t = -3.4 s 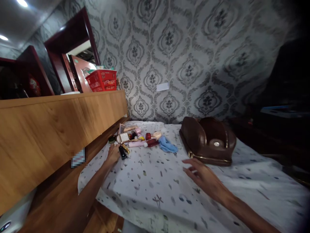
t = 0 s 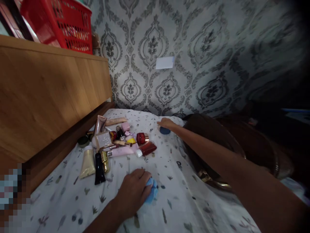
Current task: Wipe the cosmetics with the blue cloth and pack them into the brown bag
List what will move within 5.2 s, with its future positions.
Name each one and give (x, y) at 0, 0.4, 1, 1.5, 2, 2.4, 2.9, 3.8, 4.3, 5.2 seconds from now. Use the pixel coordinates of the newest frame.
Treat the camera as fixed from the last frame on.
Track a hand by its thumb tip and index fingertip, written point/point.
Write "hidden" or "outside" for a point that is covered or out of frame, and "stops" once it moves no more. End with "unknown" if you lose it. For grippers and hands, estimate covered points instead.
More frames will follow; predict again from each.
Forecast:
blue cloth: (151, 191) (150, 192) (150, 191) (118, 176) (107, 168) (130, 143) (102, 147) (101, 143) (61, 203) (83, 162)
red jar with gold lid: (142, 138) (142, 138) (142, 138) (149, 138) (155, 163) (157, 164) (156, 163) (156, 163) (157, 165) (166, 173)
dark blue jar with cream lid: (165, 128) (151, 123) (139, 129) stops
metallic rose-gold tube: (99, 126) (99, 126) (99, 126) (99, 126) (99, 126) (99, 126) (99, 126) (114, 126) (105, 132) (105, 132)
cream-colored tube: (88, 163) (88, 163) (88, 163) (88, 163) (88, 163) (88, 163) (88, 163) (88, 163) (86, 170) (87, 170)
left hand: (149, 184)/(152, 181) (149, 184)/(150, 182) (149, 184)/(149, 182) (114, 167)/(117, 167) (106, 153)/(108, 152) (129, 136)/(131, 134) (101, 141)/(99, 135) (108, 131)/(106, 127) (88, 175)/(90, 160) (89, 144)/(86, 141)
right hand: (156, 121)/(159, 122) (147, 124)/(149, 118) (134, 134)/(142, 127) (150, 135)/(152, 131) (154, 154)/(152, 154) (156, 154)/(156, 154) (155, 153)/(155, 155) (156, 153)/(154, 154) (156, 155)/(152, 155) (167, 162)/(160, 163)

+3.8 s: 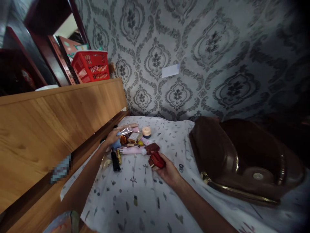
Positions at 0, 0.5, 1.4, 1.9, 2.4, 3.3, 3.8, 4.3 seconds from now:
blue cloth: (116, 144) (91, 174) (104, 154) (125, 157) (144, 160) (150, 173) (158, 176) (152, 167)
red jar with gold lid: (156, 161) (158, 162) (165, 167) (168, 170) (165, 171) (161, 172) (163, 174) (155, 174)
metallic rose-gold tube: (125, 131) (119, 135) stops
left hand: (121, 135)/(120, 132) (106, 164)/(107, 154) (107, 143)/(106, 141) (145, 153)/(146, 148) (144, 160)/(145, 153) (153, 166)/(159, 164) (150, 178)/(163, 170) (147, 168)/(156, 167)
right hand: (156, 152)/(154, 152) (156, 153)/(152, 153) (165, 160)/(157, 159) (168, 162)/(163, 161) unknown

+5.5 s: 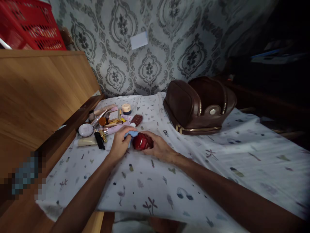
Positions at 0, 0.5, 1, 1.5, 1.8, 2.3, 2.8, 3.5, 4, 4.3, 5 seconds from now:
blue cloth: (131, 135) (139, 140) (130, 136) (129, 134) (132, 134) (131, 136) (135, 138) (140, 133) (138, 133) (137, 132) (133, 136)
red jar with gold lid: (141, 142) (148, 139) (145, 132) (141, 139) (140, 145) (141, 144) (140, 141) (145, 135) (148, 131) stops
left hand: (129, 135)/(138, 131) (135, 140)/(145, 144) (129, 134)/(136, 137) (129, 133)/(134, 127) (130, 136)/(137, 132) (130, 136)/(136, 136) (130, 138)/(141, 137) (135, 140)/(146, 139) (135, 139)/(147, 137) (136, 139)/(146, 137) (131, 135)/(134, 130)
right hand: (138, 153)/(138, 135) (140, 149)/(140, 133) (145, 138)/(143, 131) (145, 149)/(140, 128) (142, 156)/(144, 137) (141, 149)/(140, 137) (141, 146)/(141, 135) (146, 133)/(146, 133) (149, 129)/(145, 131) (151, 128)/(147, 132) (153, 126)/(146, 131)

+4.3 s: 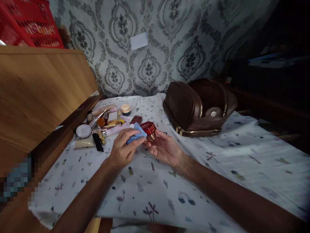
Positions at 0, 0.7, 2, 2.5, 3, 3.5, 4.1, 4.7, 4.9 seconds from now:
blue cloth: (137, 134) (132, 138) (133, 139) (142, 143) (143, 152) (130, 138) (142, 143) (138, 139) (139, 138)
red jar with gold lid: (149, 131) (147, 133) (145, 136) (151, 134) (148, 140) (145, 140) (151, 134) (153, 130) (153, 130)
left hand: (136, 141)/(147, 140) (130, 137)/(134, 132) (132, 136)/(135, 131) (140, 144)/(147, 140) (144, 147)/(149, 142) (134, 138)/(136, 133) (132, 140)/(140, 138) (138, 141)/(141, 136) (140, 145)/(141, 141)
right hand: (151, 130)/(147, 134) (153, 128)/(146, 133) (143, 146)/(143, 131) (145, 140)/(151, 131) (150, 146)/(141, 130) (141, 149)/(141, 128) (143, 142)/(148, 131) (157, 124)/(147, 128) (157, 123)/(146, 129)

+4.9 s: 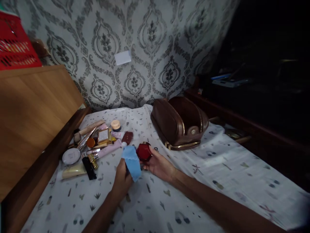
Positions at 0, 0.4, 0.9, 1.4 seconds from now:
blue cloth: (132, 161) (131, 157) (178, 119) (172, 120)
red jar with gold lid: (144, 152) (149, 157) (212, 114) (207, 108)
left hand: (134, 169)/(135, 165) (136, 156)/(135, 149) (172, 122)/(184, 112) (167, 117)/(177, 117)
right hand: (147, 146)/(138, 151) (153, 156)/(143, 154) (218, 119)/(201, 107) (201, 108)/(202, 104)

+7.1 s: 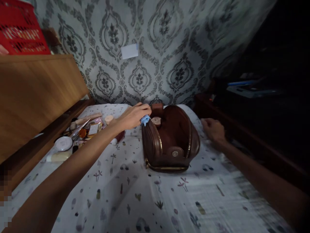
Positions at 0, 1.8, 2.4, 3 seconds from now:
blue cloth: (145, 120) (136, 159) (136, 165) (115, 142)
brown leather bag: (170, 138) (160, 148) (154, 147) (158, 153)
left hand: (138, 116)/(147, 118) (130, 160)/(140, 137) (131, 167)/(142, 146) (110, 144)/(113, 136)

